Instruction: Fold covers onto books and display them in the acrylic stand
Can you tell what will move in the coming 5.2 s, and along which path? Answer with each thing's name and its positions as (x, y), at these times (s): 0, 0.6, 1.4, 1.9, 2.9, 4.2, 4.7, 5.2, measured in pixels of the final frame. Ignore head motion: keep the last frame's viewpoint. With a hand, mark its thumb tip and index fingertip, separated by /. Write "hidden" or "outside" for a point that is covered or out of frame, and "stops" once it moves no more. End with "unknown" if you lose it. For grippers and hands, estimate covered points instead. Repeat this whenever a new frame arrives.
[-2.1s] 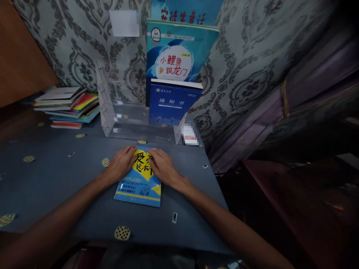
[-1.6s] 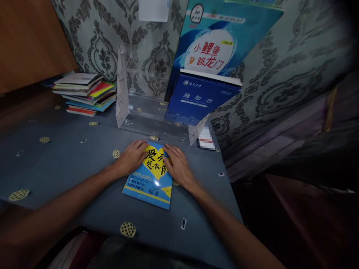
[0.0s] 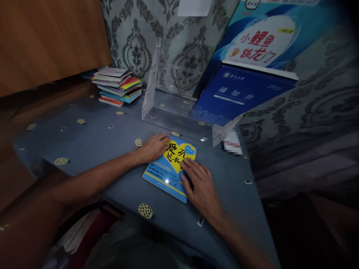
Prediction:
blue paperback book with yellow heart on cover: (171, 166) (169, 166) (168, 164) (166, 161) (162, 157) stops
left hand: (167, 145)/(171, 144) (165, 144)/(169, 139) (168, 161)/(166, 158) (184, 171)/(179, 163) (176, 168)/(170, 167) (160, 177)/(166, 160) (156, 189)/(169, 169) (155, 188)/(166, 172)
right hand: (182, 175)/(177, 164) (183, 193)/(175, 191) (186, 180)/(182, 170) (201, 148)/(197, 140) (201, 149)/(195, 145) (196, 155)/(193, 141) (189, 160)/(184, 149) (172, 186)/(164, 174)

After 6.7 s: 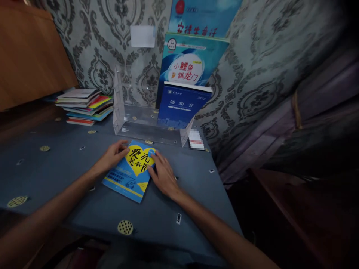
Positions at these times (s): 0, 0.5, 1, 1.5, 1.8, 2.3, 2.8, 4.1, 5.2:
blue paperback book with yellow heart on cover: (132, 169) (137, 170) (138, 172) (140, 173) (140, 170) (129, 182) (128, 175) (130, 171) (149, 175)
left hand: (131, 148)/(129, 143) (136, 155)/(138, 148) (137, 157)/(139, 145) (141, 162)/(140, 145) (142, 160)/(139, 145) (140, 153)/(141, 153) (146, 161)/(147, 155) (154, 177)/(154, 168) (159, 209)/(159, 187)
right hand: (147, 165)/(149, 154) (149, 165)/(158, 148) (150, 164)/(155, 157) (150, 164)/(156, 157) (151, 162)/(156, 157) (163, 153)/(161, 151) (153, 167)/(153, 155) (155, 160)/(151, 159) (167, 153)/(166, 149)

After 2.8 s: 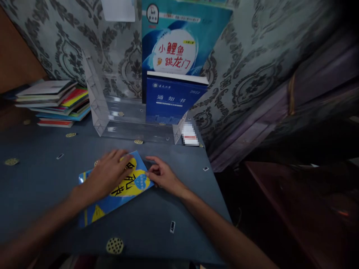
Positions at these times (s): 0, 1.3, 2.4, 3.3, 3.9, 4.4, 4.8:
blue paperback book with yellow heart on cover: (115, 187) (116, 183) (139, 183) (136, 182) stops
left hand: (134, 169)/(135, 161) (144, 188)/(144, 175) (151, 222)/(150, 196) (138, 220)/(147, 203) (150, 221)/(149, 201) (150, 221)/(150, 201) (132, 171)/(129, 156)
right hand: (143, 174)/(143, 159) (145, 166)/(140, 165) (158, 157)/(157, 151) (156, 156)/(157, 151) (155, 155)/(156, 151) (156, 156)/(155, 154) (156, 158)/(156, 155)

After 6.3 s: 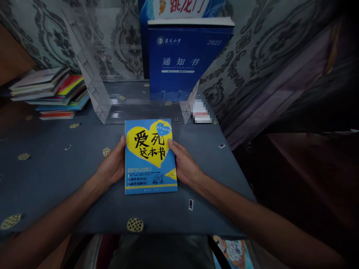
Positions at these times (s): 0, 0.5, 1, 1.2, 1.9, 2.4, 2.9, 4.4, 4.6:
blue paperback book with yellow heart on cover: (150, 155) (149, 156) (144, 166) (136, 169) (135, 161) (136, 161) (136, 160) (145, 157) (145, 156)
left hand: (127, 133)/(143, 136) (127, 135)/(142, 139) (130, 139)/(137, 139) (139, 135)/(141, 136) (164, 163)/(160, 150) (161, 160)/(159, 150) (163, 171)/(157, 153) (144, 186)/(148, 172) (146, 189)/(147, 173)
right hand: (164, 138)/(158, 141) (165, 137)/(157, 140) (166, 133)/(149, 141) (168, 134)/(148, 142) (169, 132)/(150, 140) (169, 132)/(151, 142) (157, 151)/(153, 142) (154, 159)/(148, 152) (151, 163)/(148, 153)

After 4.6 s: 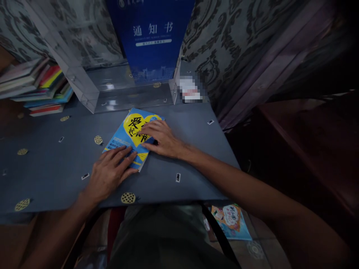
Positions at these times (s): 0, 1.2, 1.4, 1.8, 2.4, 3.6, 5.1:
blue paperback book with yellow heart on cover: (134, 139) (136, 144) (138, 144) (141, 132) (137, 120) (145, 122) (152, 83)
left hand: (136, 169)/(137, 155) (129, 126)/(128, 124) (135, 129)/(131, 123) (133, 120)/(127, 111) (134, 115)/(132, 111) (143, 130)/(142, 121) (148, 88)/(144, 88)
right hand: (140, 145)/(137, 136) (141, 145)/(138, 128) (141, 142)/(140, 125) (147, 125)/(162, 102) (151, 122)/(147, 114) (151, 124)/(153, 112) (160, 85)/(160, 82)

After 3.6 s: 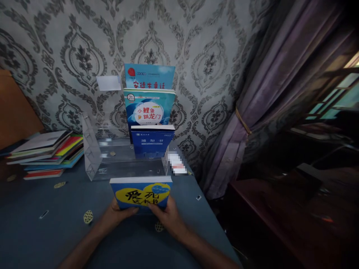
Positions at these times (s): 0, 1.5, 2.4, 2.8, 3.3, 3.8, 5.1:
blue paperback book with yellow heart on cover: (141, 198) (150, 168) (151, 160) (154, 142) (153, 127) (155, 130) (152, 138)
left hand: (139, 208)/(138, 196) (149, 176)/(144, 168) (149, 165)/(144, 158) (151, 149)/(145, 140) (143, 135)/(141, 127) (145, 138)/(142, 132) (142, 145)/(136, 149)
right hand: (147, 203)/(149, 188) (156, 171)/(156, 164) (163, 159)/(157, 155) (165, 143)/(160, 141) (163, 132)/(160, 135) (165, 132)/(163, 135) (165, 140)/(165, 141)

